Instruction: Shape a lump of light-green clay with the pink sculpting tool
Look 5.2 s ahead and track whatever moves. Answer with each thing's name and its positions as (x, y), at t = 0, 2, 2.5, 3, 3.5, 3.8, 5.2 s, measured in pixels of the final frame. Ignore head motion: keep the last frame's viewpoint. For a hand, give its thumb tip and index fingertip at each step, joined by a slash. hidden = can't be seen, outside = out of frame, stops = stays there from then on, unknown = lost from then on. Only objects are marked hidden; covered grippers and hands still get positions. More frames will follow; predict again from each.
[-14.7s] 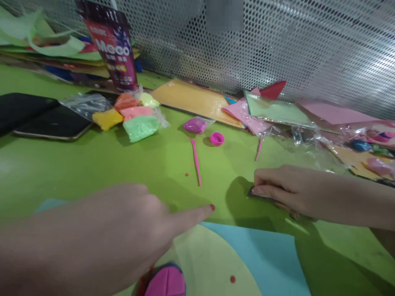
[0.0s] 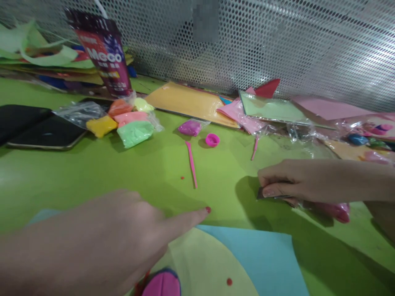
green utility knife: (278, 198) hidden (296, 217) (287, 226) (291, 224) (296, 223) (296, 223)

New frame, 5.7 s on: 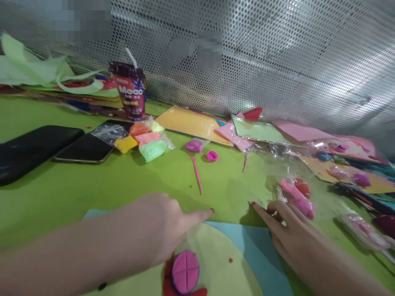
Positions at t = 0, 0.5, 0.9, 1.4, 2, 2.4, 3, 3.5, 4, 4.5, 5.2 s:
green utility knife: (275, 216) (273, 215) (274, 223) (244, 240) (272, 236) (268, 230) (264, 228) (260, 228) (267, 197) (264, 227) (267, 219)
left hand: (179, 224)/(208, 212) (177, 223)/(209, 213) (182, 215)/(210, 207) (200, 218)/(201, 214) unknown
right hand: (278, 226)/(253, 207) (277, 224)/(252, 205) (285, 239)/(252, 219) (247, 237)/(215, 221) (242, 198)/(226, 193) (240, 195)/(225, 189) (241, 186)/(230, 181) (238, 186)/(228, 184) (258, 168)/(248, 163) (236, 191)/(220, 187) (246, 185)/(231, 180)

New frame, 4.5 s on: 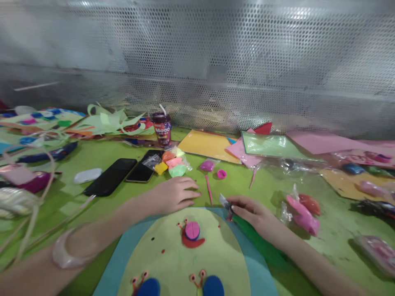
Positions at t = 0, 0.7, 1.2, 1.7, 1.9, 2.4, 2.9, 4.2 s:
green utility knife: (253, 234) (260, 229) (261, 230) (265, 233) (262, 231) (262, 231) (264, 221) hidden
light-green clay in clear bag: (177, 170) (177, 170) (177, 170) (177, 170) (177, 170) (181, 173) (190, 185) (191, 197)
left hand: (194, 203)/(199, 197) (197, 198)/(197, 200) (202, 196)/(201, 200) (147, 154)/(169, 170) (176, 161)/(182, 170) (185, 179)/(189, 164) (189, 175)/(198, 171) (198, 203)/(203, 194)
right hand: (231, 205)/(223, 202) (240, 201)/(233, 196) (242, 203)/(234, 200) (242, 202)/(233, 201) (242, 203)/(233, 202) (243, 199)/(235, 197) (247, 195)/(243, 186) (224, 188)/(220, 190)

